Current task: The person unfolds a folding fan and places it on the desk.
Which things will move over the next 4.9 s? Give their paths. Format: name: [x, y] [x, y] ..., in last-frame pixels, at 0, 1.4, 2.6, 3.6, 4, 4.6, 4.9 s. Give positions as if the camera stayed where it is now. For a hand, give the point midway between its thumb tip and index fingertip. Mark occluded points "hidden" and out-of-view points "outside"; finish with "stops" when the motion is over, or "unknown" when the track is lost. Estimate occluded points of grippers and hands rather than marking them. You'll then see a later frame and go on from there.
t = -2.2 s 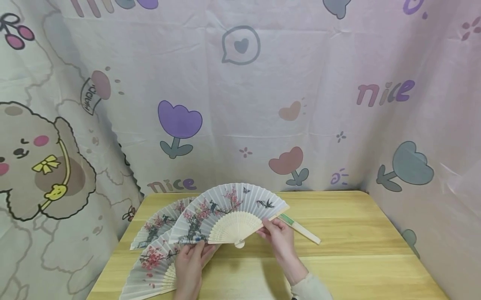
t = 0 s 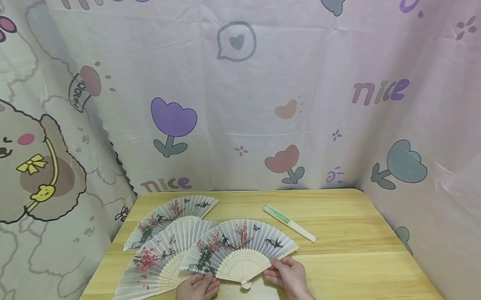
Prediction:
green folding fan: [290, 223] [290, 223] [290, 223] [286, 221] [286, 220] [281, 216] [275, 214]
left hand: [205, 278] [208, 283] [263, 221] [277, 224] [277, 223] [272, 218] [268, 215]
right hand: [267, 265] [269, 264] [285, 216] [283, 220] [283, 218] [278, 214] [272, 212]

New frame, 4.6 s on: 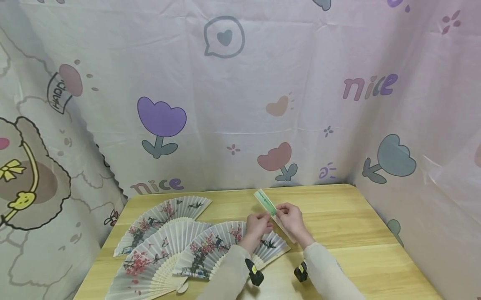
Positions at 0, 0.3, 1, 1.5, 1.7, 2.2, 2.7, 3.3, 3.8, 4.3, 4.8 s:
green folding fan: [275, 215] [268, 213] [249, 213] [245, 211] [244, 208] [241, 200] [239, 198] [238, 197] [238, 196] [238, 194] [237, 192]
left hand: [266, 216] [262, 213] [243, 212] [237, 211] [234, 208] [222, 203] [219, 204] [216, 204] [216, 205] [213, 203] [210, 203]
right hand: [272, 212] [266, 211] [248, 211] [244, 210] [246, 208] [250, 203] [251, 202] [253, 200] [253, 199] stops

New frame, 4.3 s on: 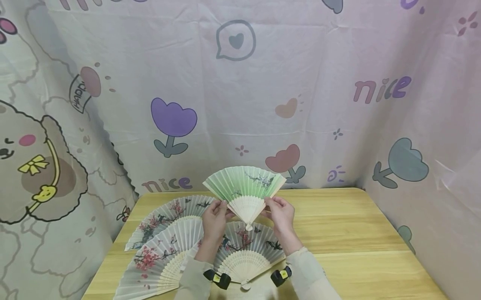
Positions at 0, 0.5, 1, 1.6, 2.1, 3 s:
right hand: [262, 199] [264, 198] [266, 198] [270, 199] [275, 202] unknown

